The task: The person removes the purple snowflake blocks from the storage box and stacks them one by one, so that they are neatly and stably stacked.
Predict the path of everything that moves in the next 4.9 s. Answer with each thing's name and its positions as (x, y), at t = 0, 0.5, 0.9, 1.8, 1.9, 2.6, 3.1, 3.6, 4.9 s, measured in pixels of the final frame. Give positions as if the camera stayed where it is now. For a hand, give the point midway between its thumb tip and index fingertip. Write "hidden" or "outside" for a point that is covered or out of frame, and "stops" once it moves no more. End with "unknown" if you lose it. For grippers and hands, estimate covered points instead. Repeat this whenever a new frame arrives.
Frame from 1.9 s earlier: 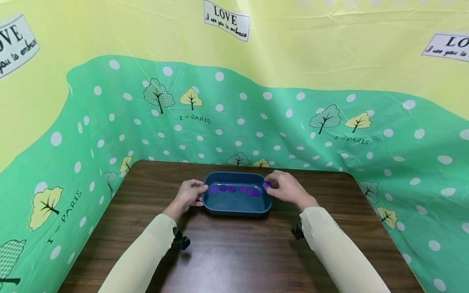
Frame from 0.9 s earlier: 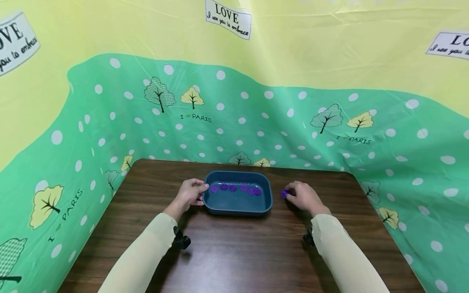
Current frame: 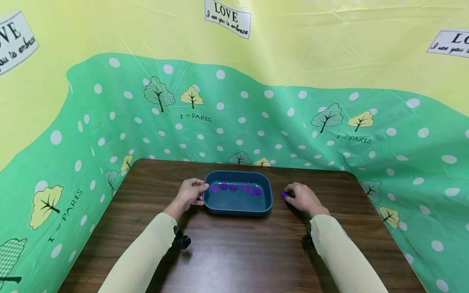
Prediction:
right hand: (293, 195) (293, 194) (289, 186) (266, 181) (264, 182) (254, 188) (256, 192) (255, 194) (252, 191)

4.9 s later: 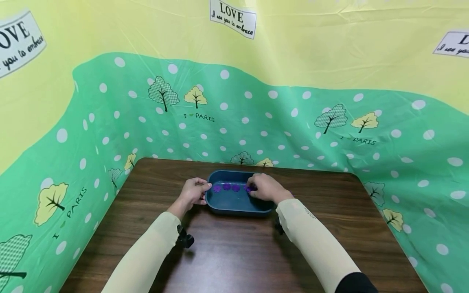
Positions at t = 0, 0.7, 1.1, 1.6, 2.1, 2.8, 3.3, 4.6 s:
purple snowflake block: (253, 188) (260, 186) (270, 183) (283, 186) (288, 194) (288, 194) (288, 194) hidden
right hand: (255, 192) (265, 187) (276, 185) (289, 188) (297, 194) (295, 196) (296, 196) (281, 183)

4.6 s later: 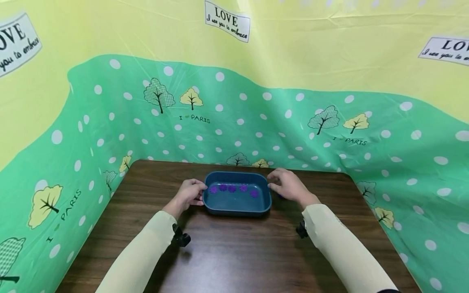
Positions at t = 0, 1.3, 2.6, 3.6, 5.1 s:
purple snowflake block: (254, 193) hidden hidden (256, 190) (284, 191)
right hand: (276, 183) (258, 191) (255, 195) (259, 192) (291, 191)

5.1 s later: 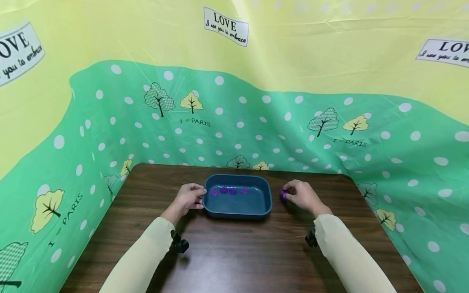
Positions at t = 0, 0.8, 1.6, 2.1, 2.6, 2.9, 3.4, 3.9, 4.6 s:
right hand: (292, 193) (292, 197) (288, 189) (274, 183) (258, 185) (254, 189) (249, 192) stops

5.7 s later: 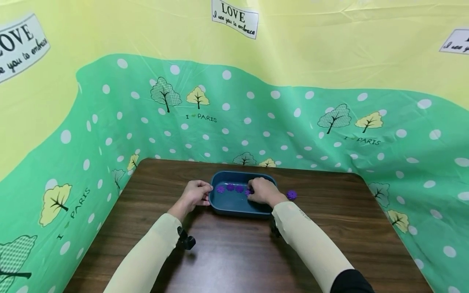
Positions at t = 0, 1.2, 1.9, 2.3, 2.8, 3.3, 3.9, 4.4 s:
purple snowflake block: (249, 191) (261, 187) (287, 183) (292, 191) (291, 193) stops
right hand: (255, 194) (267, 187) (294, 185) (301, 191) (300, 194) (300, 194) (300, 187) (282, 182)

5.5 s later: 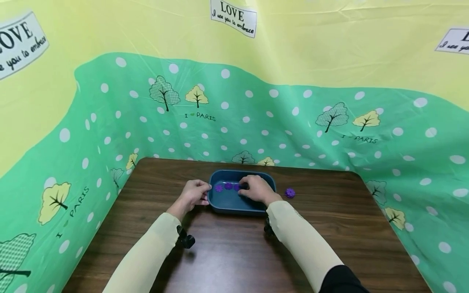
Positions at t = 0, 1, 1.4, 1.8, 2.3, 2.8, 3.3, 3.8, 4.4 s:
purple snowflake block: (237, 187) (237, 189) (238, 189) (239, 188) (242, 186) (259, 181) (281, 183) (290, 189) (290, 192)
right hand: (245, 189) (243, 192) (244, 192) (243, 191) (247, 188) (265, 183) (288, 184) (298, 190) (298, 194)

